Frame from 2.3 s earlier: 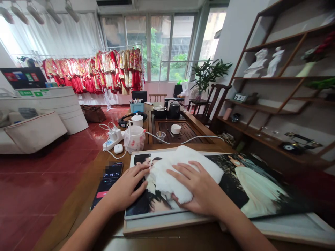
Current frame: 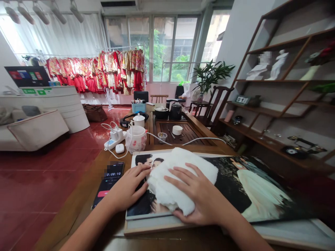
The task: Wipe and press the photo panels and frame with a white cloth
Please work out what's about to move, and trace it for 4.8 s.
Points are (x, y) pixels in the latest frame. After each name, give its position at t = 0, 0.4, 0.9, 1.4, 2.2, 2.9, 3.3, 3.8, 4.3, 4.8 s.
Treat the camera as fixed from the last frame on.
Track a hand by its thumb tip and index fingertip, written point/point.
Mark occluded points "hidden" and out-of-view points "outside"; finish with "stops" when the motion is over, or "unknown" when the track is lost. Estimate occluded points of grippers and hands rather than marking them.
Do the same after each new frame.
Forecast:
white folded cloth: (182, 180) (185, 177) (178, 185) (181, 180) (180, 183) (192, 173) (192, 174) (193, 174) (191, 172) (184, 179)
left hand: (148, 184)/(156, 171) (148, 184)/(156, 171) (147, 185)/(156, 172) (147, 185)/(156, 172) (147, 185)/(156, 172) (147, 183)/(152, 167) (133, 168)/(133, 159) (143, 176)/(147, 168) (147, 183)/(153, 174) (147, 185)/(152, 174)
right hand: (179, 211)/(165, 179) (180, 202)/(168, 174) (178, 214)/(163, 183) (176, 208)/(164, 180) (176, 212)/(163, 182) (177, 194)/(170, 170) (177, 195)/(171, 170) (177, 196)/(170, 171) (179, 193)/(171, 172) (177, 203)/(166, 179)

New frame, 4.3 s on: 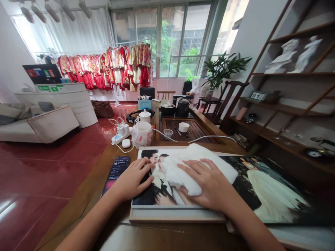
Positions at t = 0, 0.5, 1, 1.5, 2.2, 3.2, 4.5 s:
white folded cloth: (197, 169) (189, 175) (186, 180) (199, 169) (199, 170) (188, 173) (191, 172)
left hand: (153, 177)/(158, 169) (153, 179)/(158, 169) (153, 179)/(158, 170) (153, 178)/(156, 168) (152, 177)/(150, 164) (152, 178)/(157, 165) (152, 178)/(158, 167)
right hand: (184, 189)/(177, 168) (181, 198)/(171, 174) (181, 205)/(169, 179) (183, 188)/(177, 166) (182, 187)/(177, 166) (183, 196)/(173, 168) (183, 200)/(172, 169)

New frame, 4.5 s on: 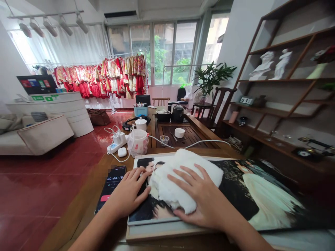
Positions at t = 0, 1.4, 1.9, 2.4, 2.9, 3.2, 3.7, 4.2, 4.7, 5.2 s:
white folded cloth: (187, 179) (181, 185) (181, 184) (183, 175) (180, 184) (186, 176) (178, 189) (179, 187) (182, 181) (182, 179)
right hand: (180, 210)/(168, 177) (181, 216)/(164, 186) (180, 214)/(163, 186) (180, 216)/(164, 186) (181, 215)/(164, 184) (184, 199)/(172, 172) (184, 221)/(165, 188) (183, 219)/(167, 182) (181, 209)/(170, 177) (179, 202)/(170, 175)

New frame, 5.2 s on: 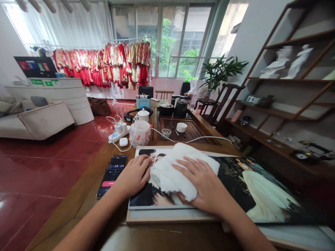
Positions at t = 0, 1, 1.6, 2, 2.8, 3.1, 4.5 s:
white folded cloth: (184, 172) (188, 168) (179, 177) (179, 179) (177, 180) (191, 167) (185, 172)
right hand: (180, 192)/(172, 167) (181, 187)/(175, 164) (182, 202)/(169, 172) (183, 206)/(169, 175) (179, 207)/(166, 177) (182, 190)/(178, 161) (182, 195)/(172, 169)

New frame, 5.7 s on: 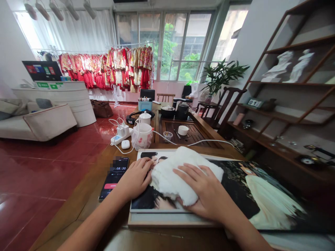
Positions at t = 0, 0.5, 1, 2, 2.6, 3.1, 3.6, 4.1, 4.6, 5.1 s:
white folded cloth: (186, 175) (182, 179) (190, 174) (185, 177) (188, 174) (192, 173) (182, 181) (188, 175) (195, 173) (185, 178)
right hand: (183, 199)/(174, 172) (179, 213)/(168, 177) (183, 192)/(175, 171) (183, 203)/(172, 173) (182, 196)/(172, 173) (184, 187)/(177, 168) (180, 202)/(168, 180) (183, 193)/(172, 173) (186, 185)/(178, 167) (183, 196)/(171, 175)

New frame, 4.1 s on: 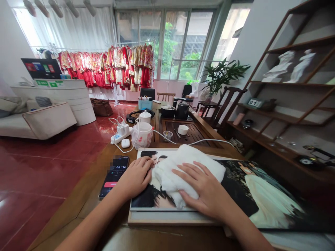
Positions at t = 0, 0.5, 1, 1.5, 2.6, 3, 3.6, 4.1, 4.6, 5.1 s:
white folded cloth: (188, 174) (195, 172) (185, 177) (186, 177) (198, 172) (183, 182) (185, 179) (196, 173) (191, 175) (185, 180)
right hand: (183, 192)/(172, 172) (186, 184)/(178, 166) (182, 195)/(171, 174) (182, 196)/(170, 176) (184, 183)/(179, 165) (179, 200)/(169, 178) (181, 198)/(171, 177) (183, 186)/(177, 168) (183, 190)/(175, 170) (180, 199)/(170, 177)

